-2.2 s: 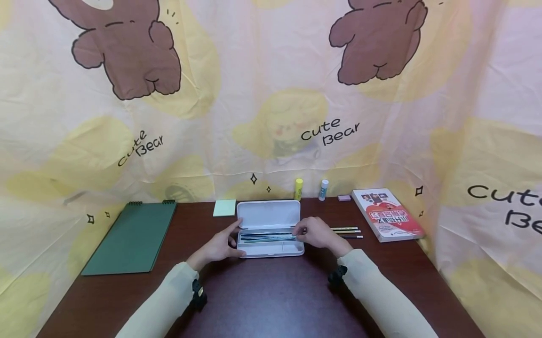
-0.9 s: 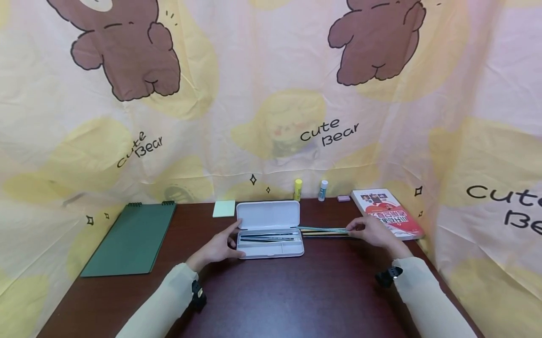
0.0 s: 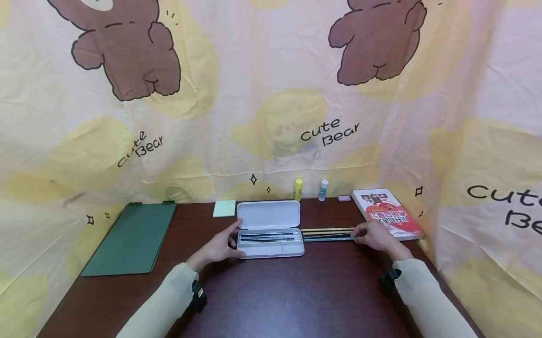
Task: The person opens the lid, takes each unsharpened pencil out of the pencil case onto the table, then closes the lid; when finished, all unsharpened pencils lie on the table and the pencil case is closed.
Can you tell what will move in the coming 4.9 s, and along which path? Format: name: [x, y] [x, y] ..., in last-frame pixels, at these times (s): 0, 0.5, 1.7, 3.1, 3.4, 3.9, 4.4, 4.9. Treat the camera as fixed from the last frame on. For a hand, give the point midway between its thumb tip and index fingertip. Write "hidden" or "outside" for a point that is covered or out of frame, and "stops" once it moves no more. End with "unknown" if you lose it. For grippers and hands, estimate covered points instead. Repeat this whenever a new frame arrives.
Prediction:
pale yellow pencil: hidden hidden hidden [270, 240] [270, 240] [278, 240] [299, 234] [322, 235]
right hand: [358, 240] [351, 235] [301, 238] [296, 242] [296, 242] [306, 238] [328, 233] [349, 235]

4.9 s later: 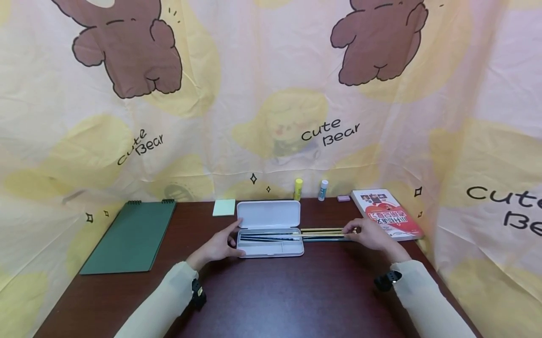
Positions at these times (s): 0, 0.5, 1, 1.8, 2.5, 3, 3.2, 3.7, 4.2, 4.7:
pale yellow pencil: [322, 235] [330, 241] stops
right hand: [349, 235] [358, 240] [357, 242] [344, 235] [311, 234] [298, 239] [296, 240] [296, 241] [296, 241] [304, 237]

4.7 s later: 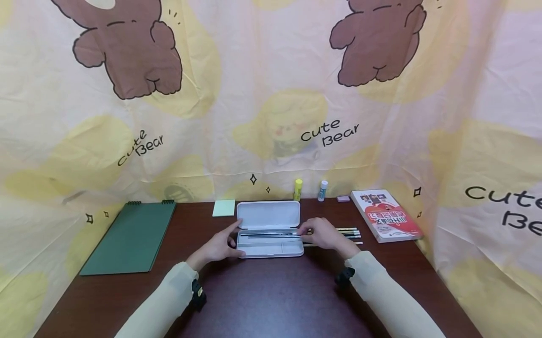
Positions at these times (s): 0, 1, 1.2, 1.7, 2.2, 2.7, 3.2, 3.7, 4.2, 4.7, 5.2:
dark blue pencil: [276, 236] [314, 237] [321, 239] [331, 245] stops
right hand: [304, 238] [343, 238] [349, 240] [358, 246] [358, 245] [353, 242] [334, 234] [311, 231] [297, 240] [295, 245] [295, 245]

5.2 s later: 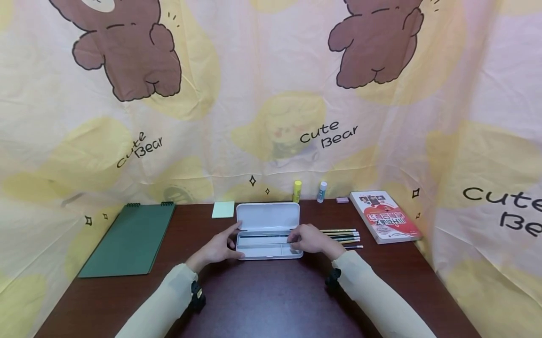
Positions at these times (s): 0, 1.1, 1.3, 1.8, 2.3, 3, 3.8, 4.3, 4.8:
dark gray pencil: [269, 243] [271, 241] [277, 240] [297, 240] [320, 241] [332, 249] stops
right hand: [294, 246] [297, 241] [303, 240] [324, 238] [346, 241] [359, 249] [350, 240] [333, 234] [312, 232]

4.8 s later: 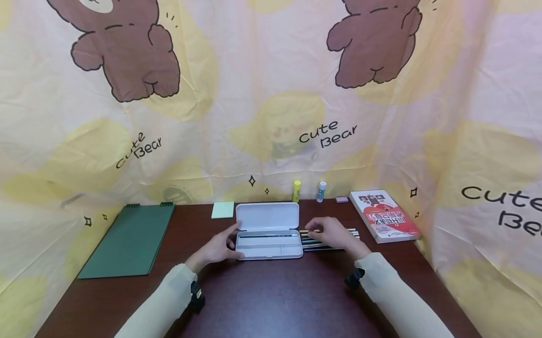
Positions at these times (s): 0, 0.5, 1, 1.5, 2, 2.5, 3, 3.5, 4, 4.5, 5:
dark green pencil: [268, 237] [268, 237] [269, 241] [268, 244] [268, 244] [268, 243] [271, 242] [287, 238] [314, 237] [331, 245] [333, 251]
right hand: [312, 232] [297, 236] [294, 243] [294, 246] [293, 245] [294, 244] [297, 242] [316, 237] [343, 238] [358, 244] [360, 250]

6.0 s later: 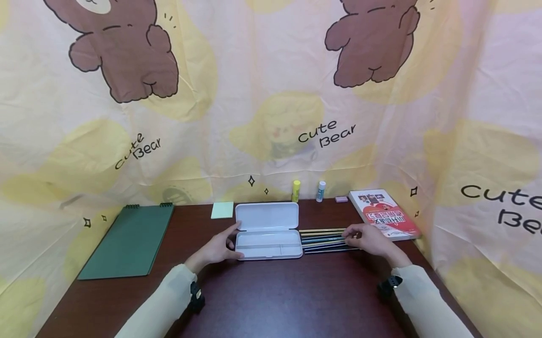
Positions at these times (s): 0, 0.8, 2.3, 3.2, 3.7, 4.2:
right hand: [349, 238] [320, 226] [303, 212] [303, 218] [301, 227] [300, 240]

